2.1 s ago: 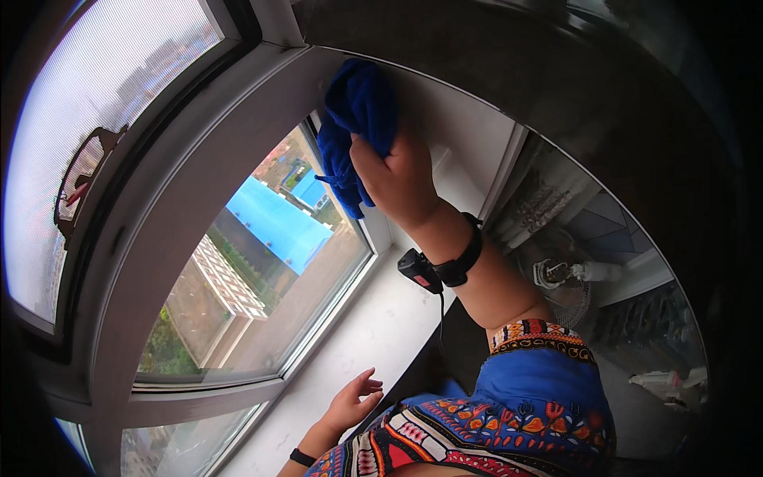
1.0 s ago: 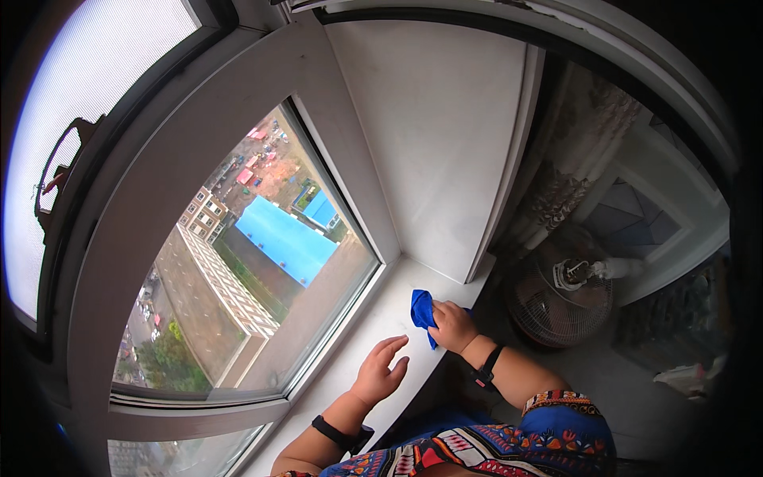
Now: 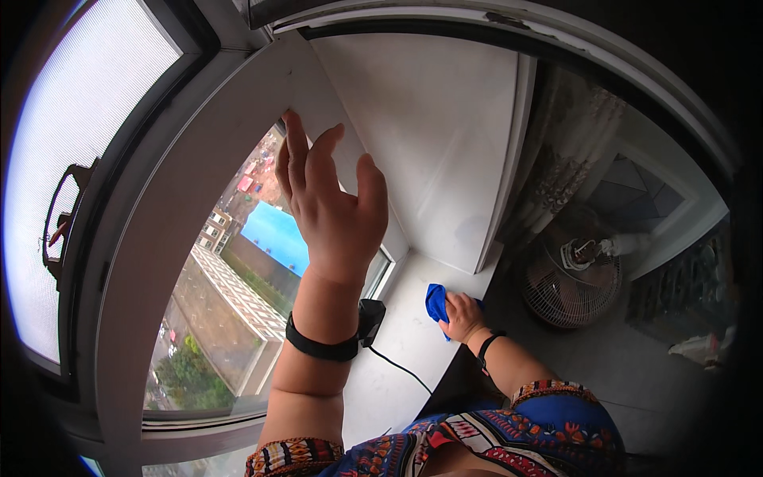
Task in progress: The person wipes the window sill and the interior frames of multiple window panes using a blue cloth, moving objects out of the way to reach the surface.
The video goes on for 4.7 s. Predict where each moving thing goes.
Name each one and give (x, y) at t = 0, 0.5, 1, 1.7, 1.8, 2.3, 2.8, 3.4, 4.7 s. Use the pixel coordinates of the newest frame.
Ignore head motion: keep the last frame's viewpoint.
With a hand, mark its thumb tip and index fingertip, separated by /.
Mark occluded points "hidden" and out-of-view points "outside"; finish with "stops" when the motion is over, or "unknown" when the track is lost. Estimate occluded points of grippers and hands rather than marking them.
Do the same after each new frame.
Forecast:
blue cloth: (438, 303) (437, 305) (440, 305) (444, 302) (443, 300) (450, 301) (457, 303) (463, 300) (461, 307)
left hand: (361, 162)/(337, 130) (368, 183)/(350, 149) (333, 334)/(332, 312) (248, 149)/(219, 77) (252, 142)/(220, 73) (279, 118)/(223, 73) (278, 117)/(217, 78) (293, 95)/(223, 85) (260, 91)/(211, 77)
right hand: (442, 319)/(443, 298) (442, 321)/(444, 301) (444, 317)/(447, 304) (449, 310)/(453, 303) (448, 309)/(453, 302) (454, 309)/(458, 302) (463, 309)/(464, 298) (471, 303)/(471, 290) (470, 324)/(469, 299)

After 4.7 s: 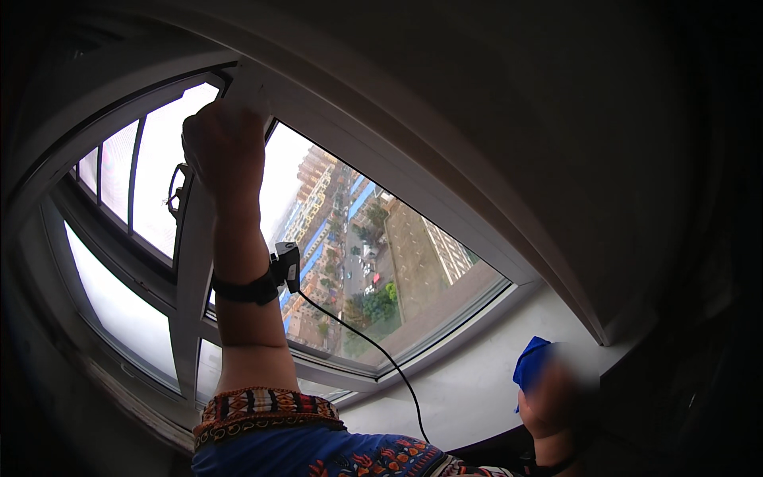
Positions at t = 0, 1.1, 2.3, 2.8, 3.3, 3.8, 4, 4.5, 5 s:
blue cloth: (532, 364) (522, 361) (502, 351) (504, 345) (503, 338) (507, 335) (507, 336) (506, 339) (540, 344)
left hand: (254, 109)/(227, 109) (268, 105)/(233, 114) (266, 147)/(227, 124) (260, 158)/(248, 143) (256, 143)/(258, 146) (268, 137)/(263, 138) (268, 142)/(261, 139) (294, 287)/(300, 280) (272, 351)/(266, 345)
right hand: (530, 390)/(545, 360) (526, 376)/(539, 358) (503, 363)/(512, 357) (499, 360)/(514, 351) (496, 353)/(515, 339) (498, 351)/(519, 335) (501, 351)/(515, 335) (503, 353)/(516, 338) (539, 355)/(553, 336)

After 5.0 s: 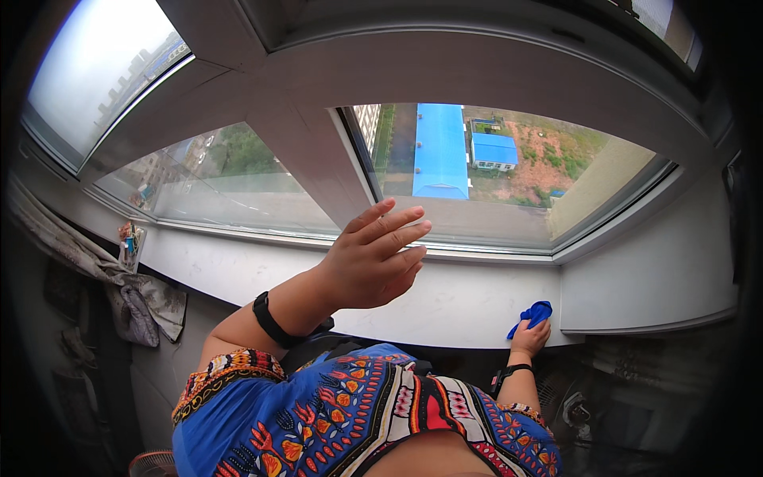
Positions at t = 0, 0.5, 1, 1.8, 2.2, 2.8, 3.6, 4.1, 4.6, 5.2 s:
blue cloth: (534, 315) (526, 318) (475, 348) (460, 328) (445, 322) (431, 318) (432, 312) stops
left hand: (413, 264)/(425, 256) (363, 246)/(374, 228) (368, 182)/(382, 145) (368, 192)/(375, 146) (374, 187)/(373, 131) (391, 190)/(396, 130) (393, 182)/(389, 114) (401, 195)/(400, 125) (386, 158)/(393, 116) (333, 98)/(354, 82)
right hand: (530, 320)/(546, 316) (523, 322)/(532, 321) (478, 349)/(486, 345) (465, 330)/(470, 326) (450, 320)/(455, 313) (436, 315)/(441, 309) (436, 314)/(441, 309) (439, 316)/(443, 312) (442, 314)/(447, 307) (440, 313)/(444, 305)

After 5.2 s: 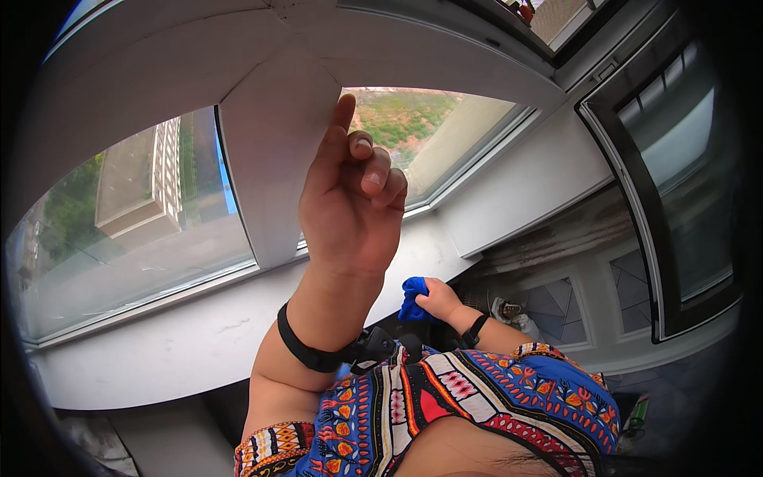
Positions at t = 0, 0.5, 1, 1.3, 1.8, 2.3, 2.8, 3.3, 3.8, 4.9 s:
blue cloth: (412, 297) (422, 305) (428, 302) (433, 307) (442, 291) (444, 293) (453, 294) (446, 276) (410, 256) (370, 148)
left hand: (334, 130)/(351, 103) (199, 146)/(212, 128) (218, 150)/(273, 174) (228, 156)/(288, 194) (250, 129)/(311, 168) (237, 145)/(257, 189) (260, 156)/(265, 186) (268, 128)/(275, 164) (230, 149)/(224, 175) (324, 135)/(311, 144)
right hand: (419, 296)/(414, 288) (426, 304)/(423, 296) (436, 301)/(429, 293) (439, 305)/(434, 298) (448, 281)/(441, 277) (449, 280)/(442, 277) (455, 279)/(450, 272) (446, 261)/(442, 256) (414, 260)/(419, 256) (374, 175)/(369, 154)

